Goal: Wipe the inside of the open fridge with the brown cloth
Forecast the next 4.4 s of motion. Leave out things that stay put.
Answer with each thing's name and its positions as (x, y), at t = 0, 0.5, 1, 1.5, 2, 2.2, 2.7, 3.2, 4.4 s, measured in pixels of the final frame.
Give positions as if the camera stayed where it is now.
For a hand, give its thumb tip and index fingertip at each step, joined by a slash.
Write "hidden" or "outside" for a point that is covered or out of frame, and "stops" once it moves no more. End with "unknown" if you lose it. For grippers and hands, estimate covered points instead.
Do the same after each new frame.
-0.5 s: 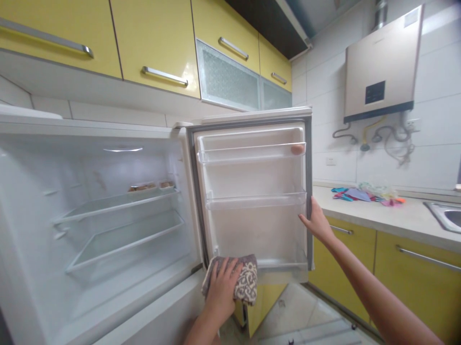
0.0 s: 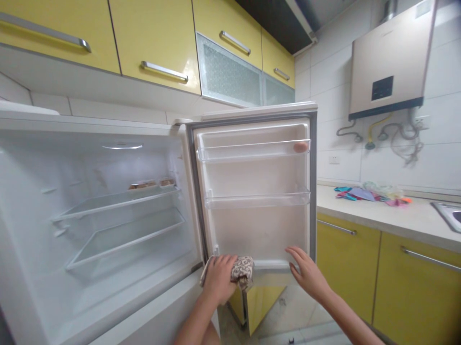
brown patterned cloth: (234, 270) (234, 258) (244, 273) (263, 272) (244, 277) (230, 279) (240, 278) (281, 280) (229, 275)
left hand: (233, 283)/(238, 259) (234, 270)/(243, 250) (252, 293)/(253, 259) (274, 294)/(272, 262) (207, 293)/(217, 265) (207, 295)/(218, 265) (202, 294)/(213, 267) (210, 296)/(214, 267) (211, 297)/(211, 263)
right hand: (291, 263)/(285, 253) (290, 264)/(287, 268) (285, 261)/(281, 261) (275, 263)/(267, 252) (249, 281)/(246, 271) (229, 280)/(231, 269) (241, 287)/(241, 272) (294, 287)/(279, 269) (232, 283)/(229, 271)

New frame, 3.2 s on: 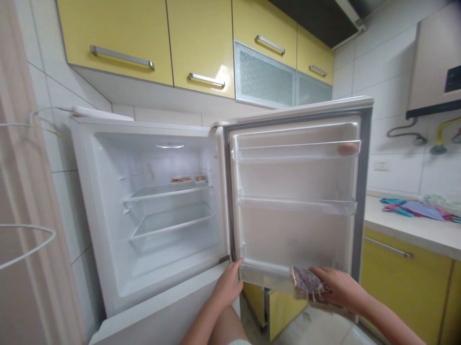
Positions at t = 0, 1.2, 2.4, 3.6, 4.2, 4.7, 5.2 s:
brown patterned cloth: (311, 286) (257, 269) (276, 271) (316, 282) (270, 247) (276, 272) (303, 278)
right hand: (327, 296)/(309, 275) (260, 277)/(256, 266) (277, 279)/(268, 260) (330, 289)/(314, 271) (270, 247)/(264, 238) (287, 269)/(275, 269) (306, 277)/(295, 276)

